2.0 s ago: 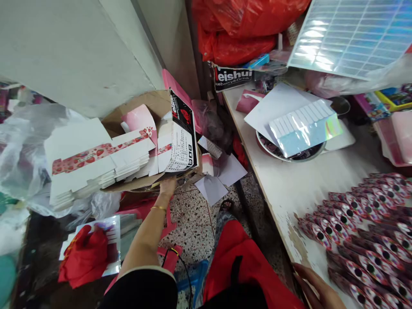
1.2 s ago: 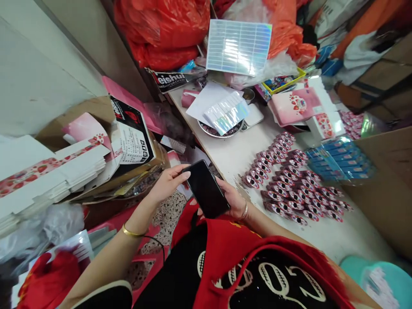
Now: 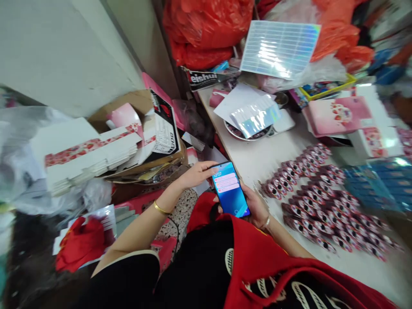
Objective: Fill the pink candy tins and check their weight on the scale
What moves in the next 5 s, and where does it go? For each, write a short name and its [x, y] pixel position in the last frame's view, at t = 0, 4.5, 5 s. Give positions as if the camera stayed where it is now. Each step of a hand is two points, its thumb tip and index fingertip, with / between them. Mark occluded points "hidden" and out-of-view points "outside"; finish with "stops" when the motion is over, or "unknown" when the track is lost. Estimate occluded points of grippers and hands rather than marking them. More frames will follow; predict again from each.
left hand: [220, 169]/[223, 171] [320, 130]/[313, 127] [300, 127]/[297, 126]

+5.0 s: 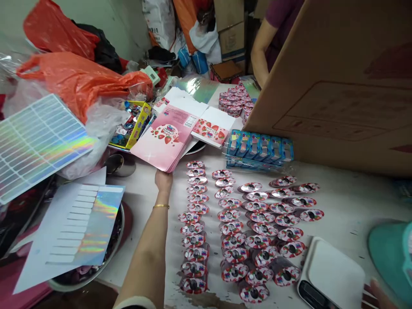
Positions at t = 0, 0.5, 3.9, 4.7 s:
white digital scale: hidden [323, 266] [328, 268] [334, 273]
left hand: [170, 169]/[168, 169] [330, 277]/[315, 269] outside outside

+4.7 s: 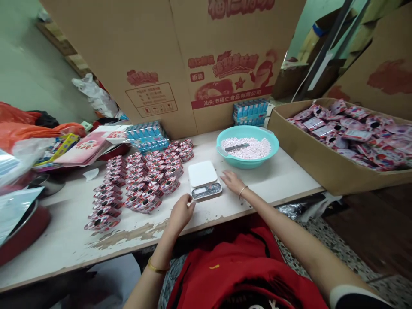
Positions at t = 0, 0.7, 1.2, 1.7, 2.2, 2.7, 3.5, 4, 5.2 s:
pink oval candy tin: hidden hidden hidden hidden hidden [182, 151] [201, 168] [200, 172] [200, 172]
left hand: [195, 203]/[194, 201] [213, 199]/[211, 200] unknown
right hand: [220, 174]/[221, 173] [245, 170]/[249, 167] [220, 176]/[219, 178] [212, 159]/[214, 162] [208, 165]/[212, 164] [218, 167]/[217, 169] [250, 157]/[257, 154] [260, 140]/[257, 140] [197, 164]/[196, 166]

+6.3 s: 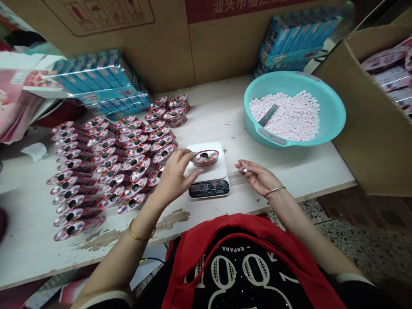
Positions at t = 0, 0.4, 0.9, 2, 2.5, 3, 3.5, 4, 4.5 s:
pink oval candy tin: [205, 158] [205, 158] [208, 160] [203, 111] stops
pink oval candy tin: [175, 117] [175, 117] [175, 117] [182, 111] [192, 127] [204, 157] stops
handful of pale pink candies: [243, 169] [239, 171] [221, 170] hidden [249, 169] [249, 172] [242, 157] [240, 153] [239, 150]
left hand: [201, 169]/[199, 156] [209, 166]/[205, 150] [207, 165]/[211, 157] [195, 111]/[192, 103] [194, 128]/[190, 132] [198, 157]/[196, 145] [176, 175]/[175, 170] [183, 175]/[183, 170] [178, 172]/[180, 166]
right hand: [242, 165]/[241, 161] [235, 162]/[232, 165] [220, 158]/[215, 161] [228, 167]/[226, 166] [245, 158]/[244, 162] [244, 171]/[241, 168] [229, 159]/[229, 158] [205, 154]/[198, 156] [231, 140]/[228, 138]

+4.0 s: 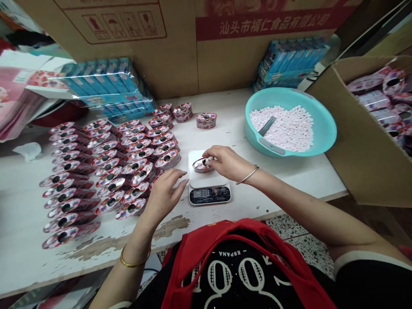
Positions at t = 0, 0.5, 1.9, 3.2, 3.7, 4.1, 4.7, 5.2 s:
pink oval candy tin: [204, 165] [204, 165] [204, 165] [204, 165] [213, 131] [213, 125] stops
pink oval candy tin: [183, 112] [183, 112] [183, 112] [183, 112] [183, 112] [184, 107] [207, 157] [210, 164]
handful of pale pink candies: [244, 161] [242, 158] [233, 157] [254, 174] hidden hidden hidden hidden
left hand: [187, 180]/[187, 175] [183, 177]/[185, 171] [186, 174]/[186, 162] [201, 162]/[201, 151] [219, 134]/[218, 127] [194, 110]/[192, 95] [209, 159]/[209, 149] [193, 173]/[197, 162]
right hand: [209, 161]/[202, 161] [235, 148]/[232, 146] [224, 143]/[221, 150] [253, 170]/[253, 169] [252, 171]/[249, 172] [252, 170]/[248, 172] [255, 166]/[251, 172] [274, 147]/[281, 141]

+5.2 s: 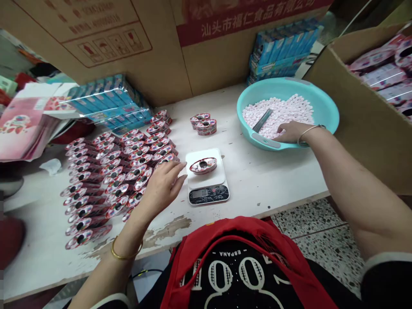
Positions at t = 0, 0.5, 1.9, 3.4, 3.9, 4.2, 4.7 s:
handful of pale pink candies: hidden [294, 128] [232, 149] [250, 172] [270, 173] hidden hidden
left hand: [185, 175]/[189, 164] [189, 181]/[196, 168] [189, 184]/[191, 180] [195, 154]/[194, 156] [195, 176]/[202, 165] [203, 171]/[208, 151] [208, 174]/[210, 157]
right hand: [272, 141]/[279, 134] [284, 123]/[286, 122] [225, 142]/[224, 143] [246, 166]/[246, 162] [270, 166]/[267, 165] [289, 155]/[289, 154] [283, 158]/[280, 157]

